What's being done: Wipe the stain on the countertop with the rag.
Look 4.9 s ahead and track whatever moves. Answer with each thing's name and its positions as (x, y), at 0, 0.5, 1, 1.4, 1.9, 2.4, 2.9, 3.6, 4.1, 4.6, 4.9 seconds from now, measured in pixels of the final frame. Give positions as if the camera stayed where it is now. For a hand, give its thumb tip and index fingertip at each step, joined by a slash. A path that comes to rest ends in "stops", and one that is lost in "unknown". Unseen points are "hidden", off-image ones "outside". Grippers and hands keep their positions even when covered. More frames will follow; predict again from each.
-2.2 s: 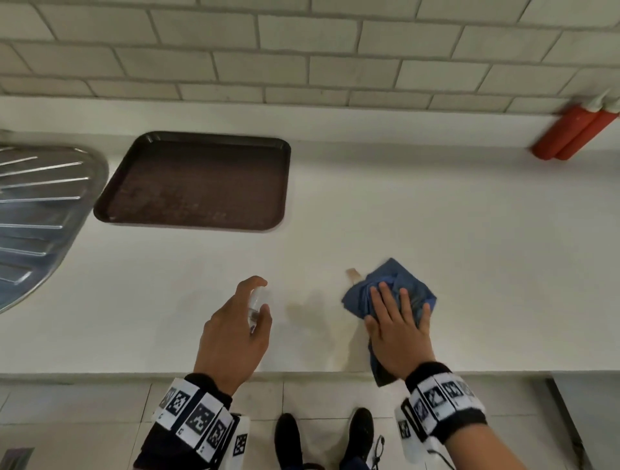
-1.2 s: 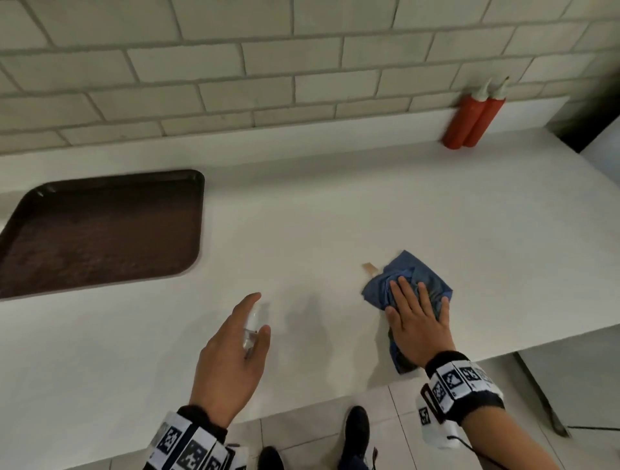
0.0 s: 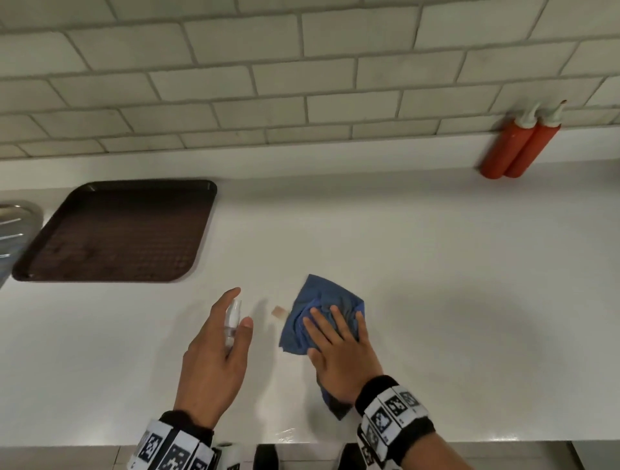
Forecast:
blue rag: (322, 314) (216, 332) (213, 309) (279, 357) (369, 314) (442, 340) (504, 318) (356, 296) (245, 268) (293, 250) (222, 309)
small clear spray bottle: (232, 323) (125, 364) (99, 370) (136, 305) (239, 262) (350, 288) (401, 273) (251, 264) (184, 273) (172, 285) (173, 272)
left hand: (248, 321)/(241, 289) (141, 359)/(141, 328) (120, 354)/(122, 322) (143, 307)/(145, 289) (247, 263)/(253, 244) (356, 291)/(363, 273) (407, 278)/(411, 261) (264, 263)/(264, 243) (194, 272)/(195, 251) (184, 285)/(188, 265) (187, 273)/(188, 253)
right hand: (312, 356)/(311, 336) (193, 377)/(201, 349) (189, 342)/(204, 311) (255, 399)/(267, 371) (350, 332)/(361, 306) (422, 368)/(425, 347) (485, 329)/(489, 305) (338, 327)/(341, 303) (225, 297)/(231, 273) (274, 267)/(284, 248) (207, 344)/(208, 319)

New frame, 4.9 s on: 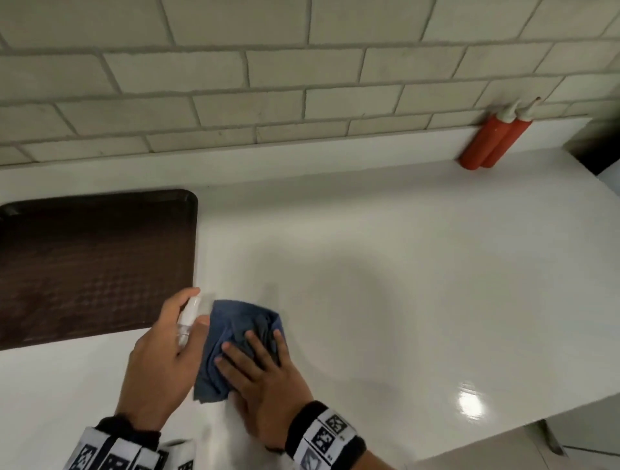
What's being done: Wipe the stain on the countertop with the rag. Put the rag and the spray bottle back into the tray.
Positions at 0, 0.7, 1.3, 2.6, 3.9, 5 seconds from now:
blue rag: (239, 347) (477, 362) (431, 286) (270, 303) (308, 333) (139, 269)
small clear spray bottle: (187, 321) (410, 312) (367, 300) (161, 332) (243, 351) (39, 323)
left hand: (206, 319)/(199, 292) (422, 316)/(422, 289) (382, 299)/(376, 271) (178, 324)/(176, 297) (262, 347)/(260, 318) (65, 317)/(54, 287)
right hand: (234, 394)/(224, 363) (478, 403)/(467, 369) (425, 320)/(417, 298) (260, 344)/(257, 320) (328, 319)/(342, 307) (118, 229)/(120, 228)

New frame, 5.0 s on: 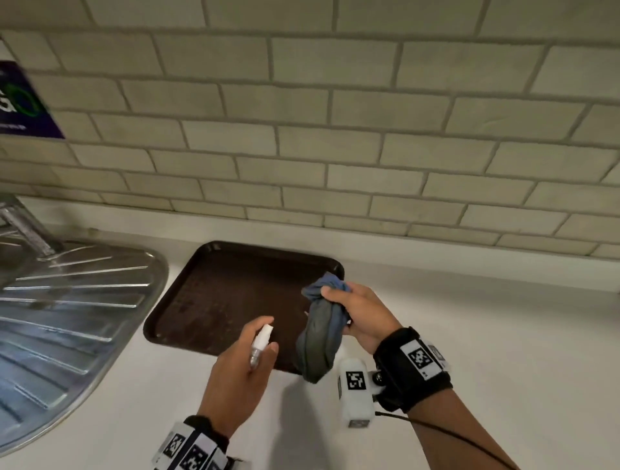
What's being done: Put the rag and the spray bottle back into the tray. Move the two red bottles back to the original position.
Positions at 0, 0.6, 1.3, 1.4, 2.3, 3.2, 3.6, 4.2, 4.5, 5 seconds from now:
blue rag: (323, 324) (281, 305) stops
small clear spray bottle: (260, 345) (198, 265) (234, 254) (238, 257) hidden hidden hidden hidden hidden hidden
left hand: (275, 347)/(275, 320) (228, 284)/(224, 270) (251, 269)/(239, 258) (250, 272)/(231, 255) unknown
right hand: (324, 289)/(319, 287) (309, 294)/(303, 291) (338, 334)/(336, 324) (355, 351)/(350, 339) unknown

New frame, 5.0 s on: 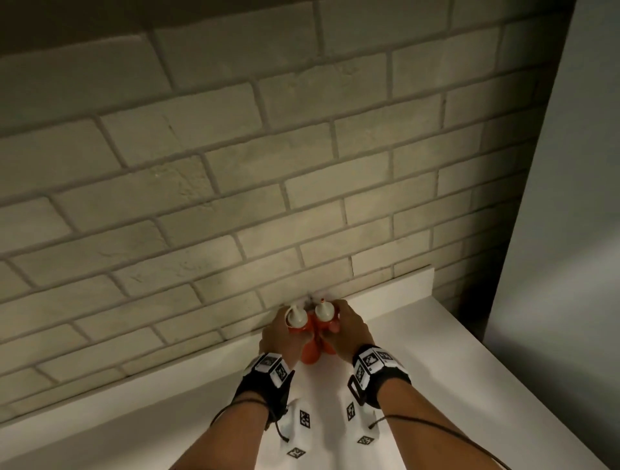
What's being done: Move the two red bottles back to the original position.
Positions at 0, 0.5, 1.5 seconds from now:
red squeeze bottle with white nozzle: (302, 336) (231, 456) (17, 458)
red squeeze bottle with red-tipped nozzle: (327, 329) (312, 410) (86, 443)
left hand: (313, 331)/(301, 311) (231, 457)/(213, 406) outside
right hand: (317, 328)/(326, 307) (294, 430)/(301, 380) (30, 466)/(58, 424)

